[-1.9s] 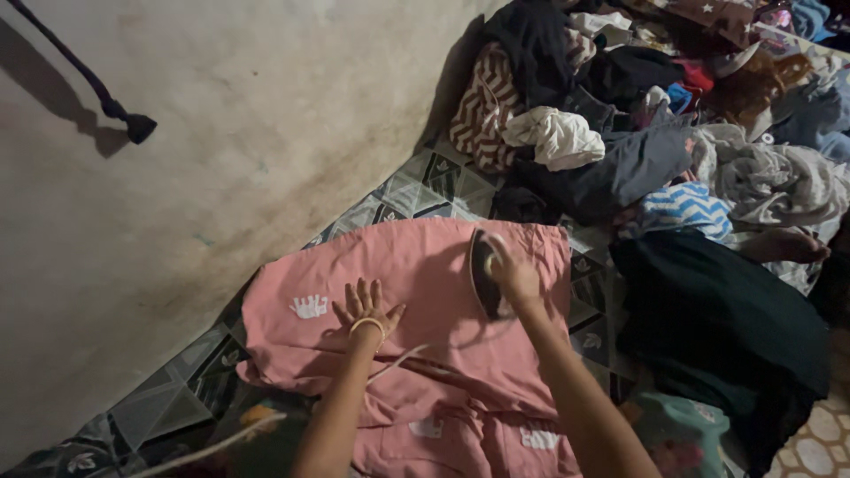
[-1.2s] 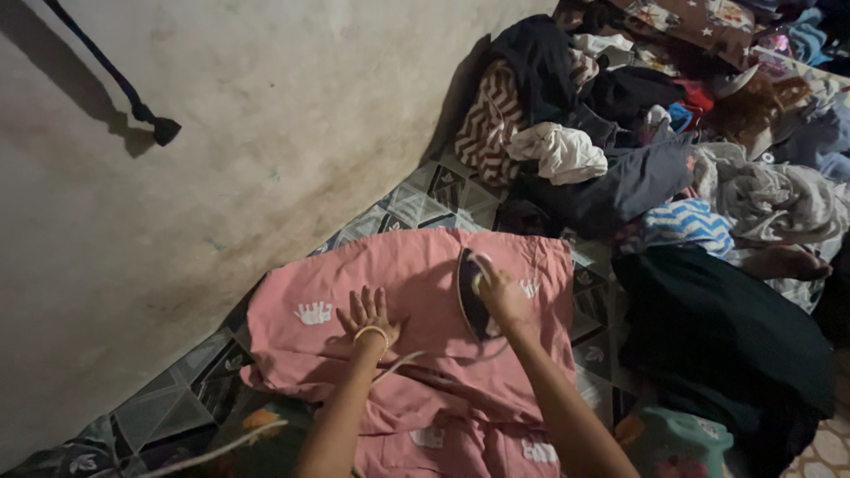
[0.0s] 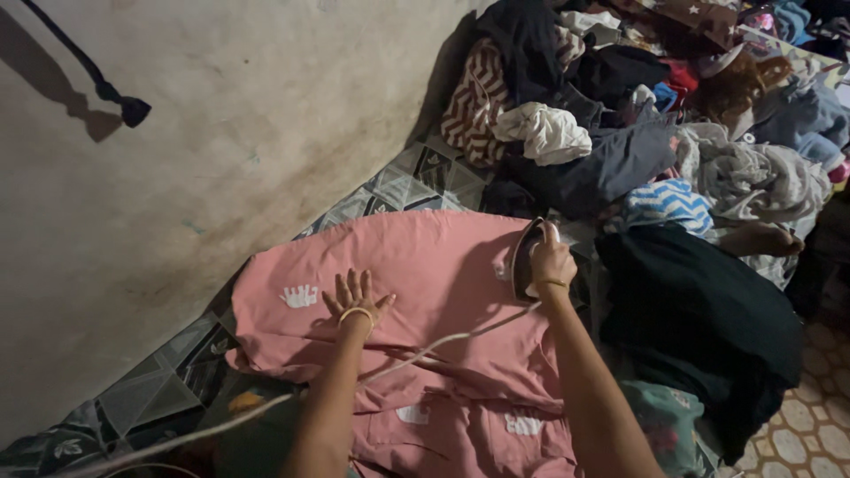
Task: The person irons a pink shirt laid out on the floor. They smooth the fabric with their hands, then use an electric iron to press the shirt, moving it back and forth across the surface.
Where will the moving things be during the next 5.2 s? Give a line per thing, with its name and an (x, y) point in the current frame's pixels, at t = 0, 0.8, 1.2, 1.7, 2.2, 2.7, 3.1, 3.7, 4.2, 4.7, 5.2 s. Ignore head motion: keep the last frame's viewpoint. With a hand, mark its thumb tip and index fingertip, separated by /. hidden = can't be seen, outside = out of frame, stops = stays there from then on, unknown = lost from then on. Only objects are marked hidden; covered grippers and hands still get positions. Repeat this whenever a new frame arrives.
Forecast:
electric iron with white handle: (534, 262) (543, 306) (547, 309) (548, 307) (549, 311) (546, 321) (550, 263) (527, 257) (517, 255) (522, 263) (540, 256)
left hand: (391, 297)/(364, 270) (392, 296)/(364, 267) (479, 342)/(492, 330) (526, 433)/(535, 397) (518, 430)/(525, 380) (401, 285)/(388, 263) (378, 324)/(355, 269) stops
right hand: (541, 243)/(545, 222) (549, 288)/(554, 265) (554, 294)/(560, 271) (555, 292)/(560, 269) (554, 291)/(559, 267) (550, 303)/(556, 279) (557, 242)/(562, 224) (530, 243)/(536, 222) (521, 240)/(523, 220) (529, 239)/(531, 219) (549, 242)/(557, 222)

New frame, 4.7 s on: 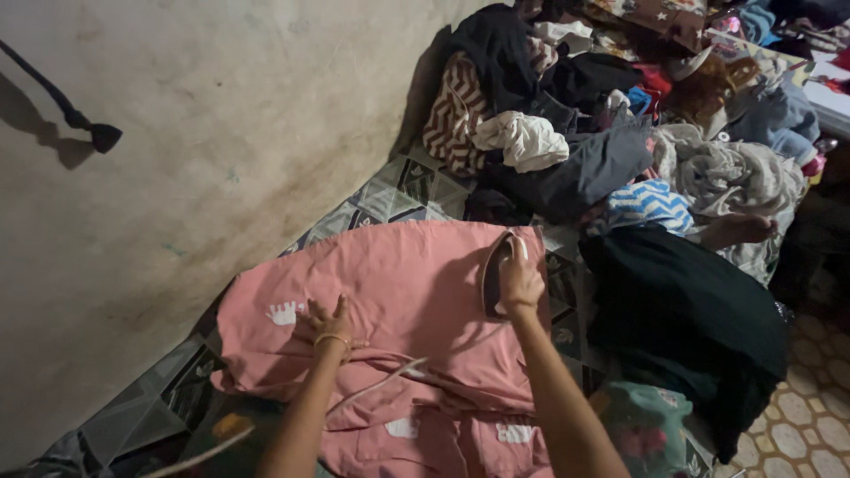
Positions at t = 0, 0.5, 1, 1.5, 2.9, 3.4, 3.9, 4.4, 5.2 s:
electric iron with white handle: (506, 275) (523, 266) (541, 329) (446, 331) (416, 246) (398, 310) (351, 288) (335, 290) (338, 288)
left hand: (363, 347)/(343, 295) (367, 350)/(342, 295) (370, 344)/(347, 295) (347, 306)/(328, 293) (331, 294)/(323, 284) (329, 307)/(314, 295) (329, 303)/(316, 293) (323, 294)/(312, 283) (328, 289)/(319, 280)
right hand: (511, 250)/(512, 230) (531, 252)/(538, 232) (546, 309)/(550, 287) (458, 316)/(454, 290) (422, 231)/(421, 209) (406, 305)/(398, 278) (351, 272)/(341, 250) (332, 276)/(322, 256) (335, 276)/(325, 256)

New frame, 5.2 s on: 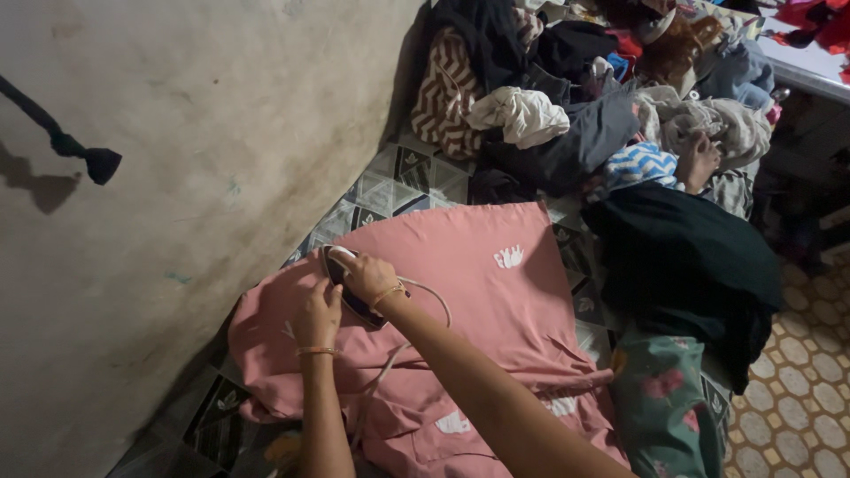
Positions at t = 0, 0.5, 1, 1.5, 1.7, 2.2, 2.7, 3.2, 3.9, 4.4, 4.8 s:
electric iron with white handle: (352, 283) (367, 275) (443, 250) (498, 247) (498, 247) (498, 247) (498, 247) (498, 247) (501, 236) (525, 240) (561, 312)
left hand: (339, 285)/(325, 277) (331, 307)/(322, 301) (343, 311)/(326, 310) (356, 319)/(322, 303) (364, 306)/(326, 285) (350, 299)/(322, 281) (352, 299)/(326, 279) (353, 301)/(328, 281) (356, 301)/(330, 284) (354, 301)/(327, 284) (380, 289)/(354, 274)
right hand: (346, 270)/(331, 251) (358, 254)/(344, 240) (446, 229)/(441, 209) (541, 208)/(545, 185) (668, 165)/(694, 157) (674, 177)/(693, 169) (666, 172)/(720, 140) (636, 171)/(653, 157) (500, 229)/(508, 204) (526, 228)/(540, 205) (560, 295)/(573, 270)

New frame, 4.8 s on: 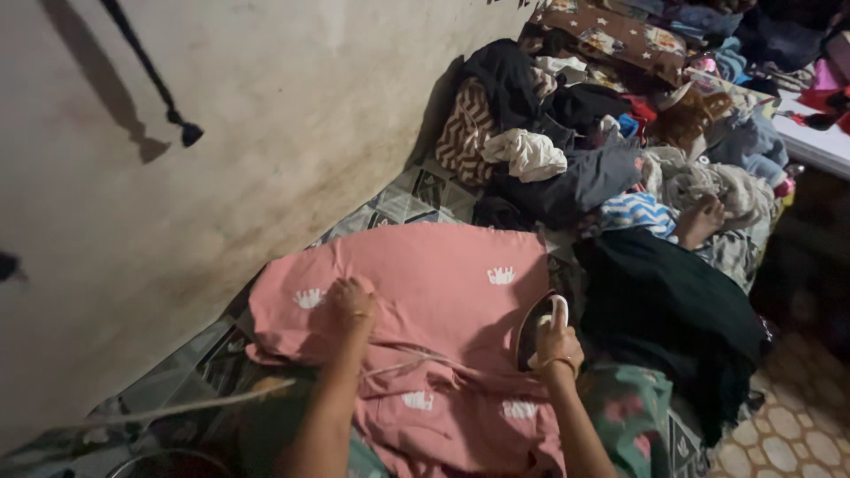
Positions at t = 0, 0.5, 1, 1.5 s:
electric iron with white handle: (545, 332) (464, 278) (217, 312) (201, 332)
left hand: (385, 287)/(366, 271) (475, 317)/(457, 300) (268, 331)/(245, 329) (246, 337)/(223, 341)
right hand: (544, 315)/(559, 295) (456, 327)/(487, 287) (465, 352)/(468, 327) (544, 353)/(559, 349)

